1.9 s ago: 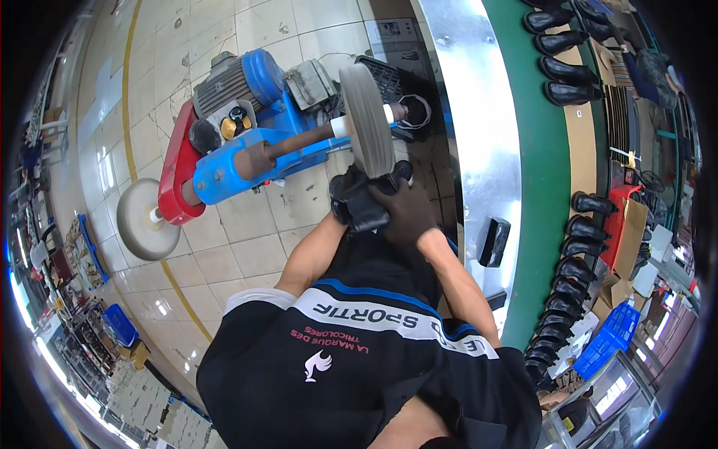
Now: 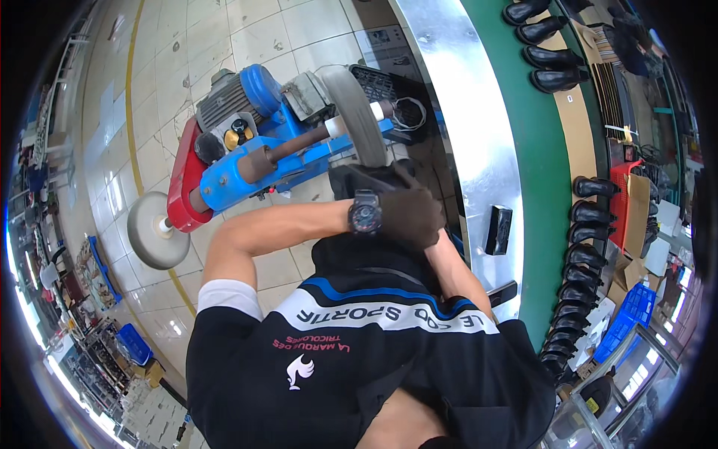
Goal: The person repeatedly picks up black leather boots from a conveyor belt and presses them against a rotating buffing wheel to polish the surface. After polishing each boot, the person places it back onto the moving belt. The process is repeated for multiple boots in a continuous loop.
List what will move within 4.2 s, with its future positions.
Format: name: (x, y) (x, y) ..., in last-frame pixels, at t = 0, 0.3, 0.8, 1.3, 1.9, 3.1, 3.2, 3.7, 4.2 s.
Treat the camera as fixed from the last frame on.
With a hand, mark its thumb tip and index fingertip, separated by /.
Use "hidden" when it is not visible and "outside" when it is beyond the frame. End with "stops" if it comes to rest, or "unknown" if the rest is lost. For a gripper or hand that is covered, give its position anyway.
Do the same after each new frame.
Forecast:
black leather ankle boot: (370, 183) (384, 190) (388, 208) (389, 202) (399, 206) (398, 200) (404, 191) (388, 187) (360, 181)
left hand: (418, 226)/(425, 220) (340, 162)/(352, 165) (346, 170)/(361, 171) (373, 196)/(372, 177) (373, 182)/(375, 166) (347, 151)/(381, 166) (352, 144)/(384, 152) (354, 179)/(360, 172) (347, 177)/(354, 169)
right hand: (394, 179)/(376, 184) (384, 173)/(366, 177) (388, 200)/(383, 194) (400, 239)/(408, 192) (422, 224)/(406, 210) (420, 186)/(404, 187) (426, 178)/(410, 182) (400, 164)/(387, 169) (371, 174)/(368, 170)

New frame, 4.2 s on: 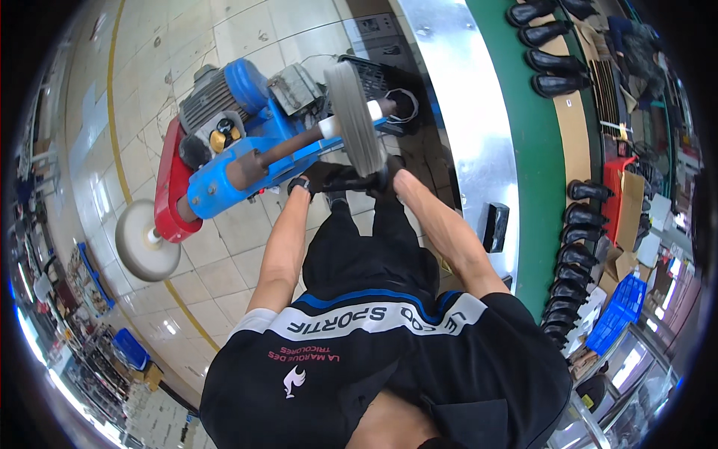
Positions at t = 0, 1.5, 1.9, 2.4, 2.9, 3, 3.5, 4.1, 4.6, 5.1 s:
black leather ankle boot: (353, 178) (590, 180) stops
black leather ankle boot: (560, 84) (560, 84) (560, 92) (554, 188) (440, 223) (428, 217) (382, 189) (403, 223) (370, 186) (407, 191)
left hand: (340, 175)/(346, 166) (418, 153)/(415, 161) (414, 147)/(410, 152) (500, 162)/(497, 149) (403, 203)/(395, 187) (393, 196)/(394, 184) (335, 128)/(364, 129) (343, 162)/(384, 168) (350, 140)/(372, 145) (368, 163)/(366, 158)
right hand: (366, 172)/(362, 168) (545, 119)/(543, 128) (553, 81)/(564, 99) (546, 206)/(578, 171) (455, 260)/(451, 230) (439, 252)/(438, 230) (396, 188)/(384, 190) (423, 263)/(424, 221) (392, 202)/(378, 169) (410, 209)/(405, 204)

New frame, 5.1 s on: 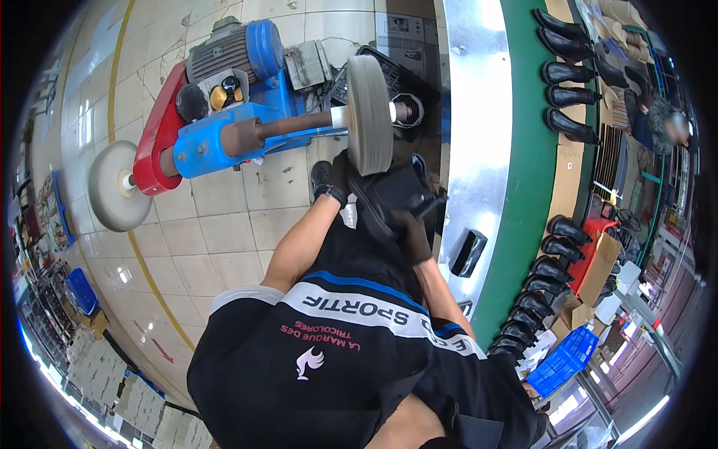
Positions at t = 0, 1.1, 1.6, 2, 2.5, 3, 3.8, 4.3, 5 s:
black leather ankle boot: (395, 196) (376, 213) (380, 204) (366, 201) (374, 207) (391, 213) (373, 214) (349, 173) (501, 212)
left hand: (363, 158)/(361, 153) (430, 193)/(429, 188) (344, 154)/(355, 162) (337, 153)/(356, 160) (354, 172)/(356, 164) (350, 155)/(376, 160) (344, 185)/(350, 168) (334, 156)/(338, 158) (416, 165)/(427, 174)
right hand: (394, 215)/(390, 209) (380, 188)/(360, 181) (385, 192)/(370, 187) (366, 190)/(354, 188) (374, 244)/(399, 198) (412, 225)/(397, 213) (401, 212)/(399, 196) (394, 154)/(369, 153) (485, 216)/(493, 207)

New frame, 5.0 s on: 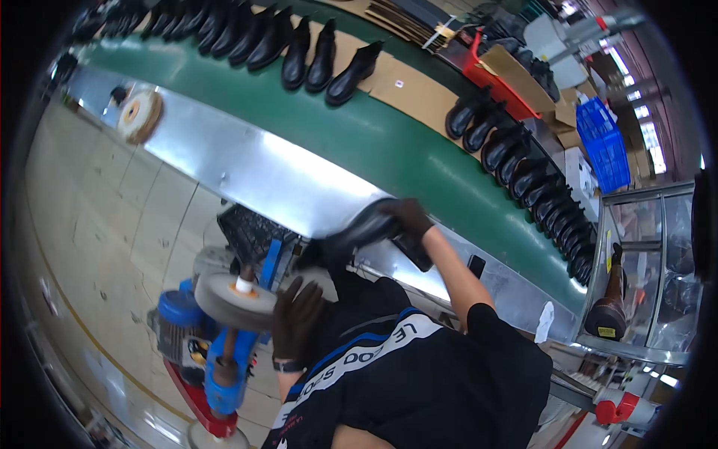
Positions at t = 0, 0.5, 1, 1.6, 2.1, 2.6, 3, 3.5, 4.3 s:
black leather ankle boot: (359, 233) (464, 95) (449, 103) stops
black leather ankle boot: (353, 74) (353, 74) (353, 78) (336, 208) (331, 330) (315, 311) (323, 313) (305, 331) (289, 322)
left hand: (279, 297)/(297, 283) (274, 272)/(286, 266) (296, 263)/(303, 258) (309, 242)/(309, 218) (308, 330)/(307, 312) (261, 295)/(276, 273) (264, 303)/(283, 280) (272, 300)/(287, 285) (257, 318)/(260, 314)
right hand: (379, 225)/(376, 209) (429, 112)/(436, 110) (339, 77)/(368, 85) (386, 228)/(380, 177) (391, 313)/(356, 293) (324, 311)/(317, 306) (350, 322)/(340, 308) (329, 339)/(295, 320) (304, 289)/(303, 297)

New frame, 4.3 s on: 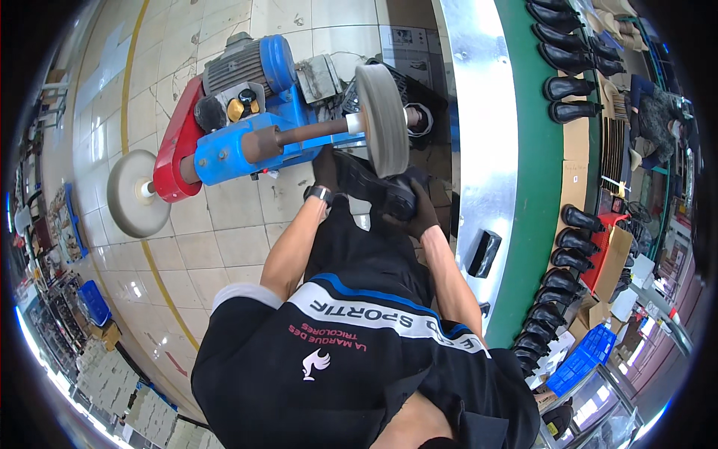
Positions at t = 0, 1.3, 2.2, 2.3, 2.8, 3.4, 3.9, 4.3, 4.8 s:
black leather ankle boot: (374, 185) (388, 197) (380, 214) (395, 220) (413, 212) (407, 200) (390, 212) (370, 182) (354, 183)
left hand: (334, 149)/(337, 149) (371, 147)/(382, 152) (361, 200)/(354, 178) (376, 196)/(376, 179) (375, 155)/(393, 171) (380, 171)/(391, 164) (361, 167)/(378, 176) (344, 164)/(351, 161) (321, 189)/(328, 178)
right hand: (412, 181)/(396, 185) (396, 176)/(378, 175) (395, 256)/(408, 206) (414, 246)/(416, 213) (439, 237)/(414, 223) (429, 194)/(423, 189) (416, 208)/(406, 200) (393, 169)/(379, 168) (383, 164)/(368, 172)

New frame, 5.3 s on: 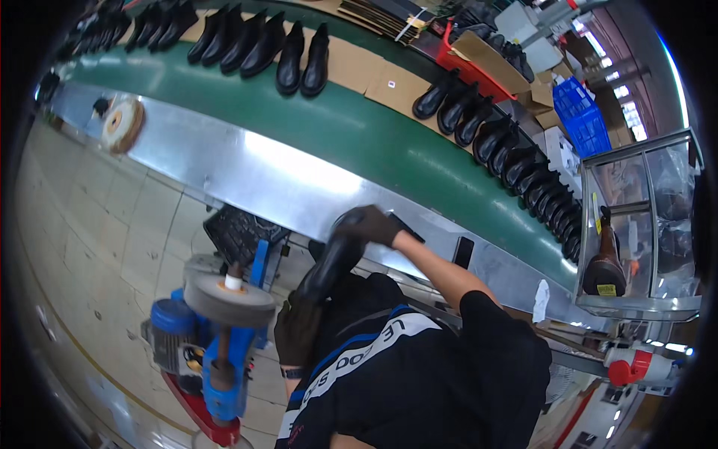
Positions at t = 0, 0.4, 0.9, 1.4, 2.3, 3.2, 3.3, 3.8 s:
black leather ankle boot: (334, 258) (402, 80) (418, 88) stops
black leather ankle boot: (316, 61) (316, 61) (316, 61) (331, 69) (330, 312) (323, 298) (328, 308) (292, 318)
left hand: (298, 316)/(308, 308) (275, 294)/(305, 302) (309, 305)/(317, 318) (293, 241)/(286, 229) (264, 330)/(280, 304) (254, 304)/(265, 284) (278, 321)/(276, 298) (260, 294)/(270, 277)
right hand: (344, 230)/(346, 218) (404, 96)/(401, 100) (332, 85)/(342, 88) (323, 74)/(333, 63) (375, 306)/(343, 289) (357, 315)/(345, 301) (375, 317)/(359, 303) (307, 316)/(278, 308)

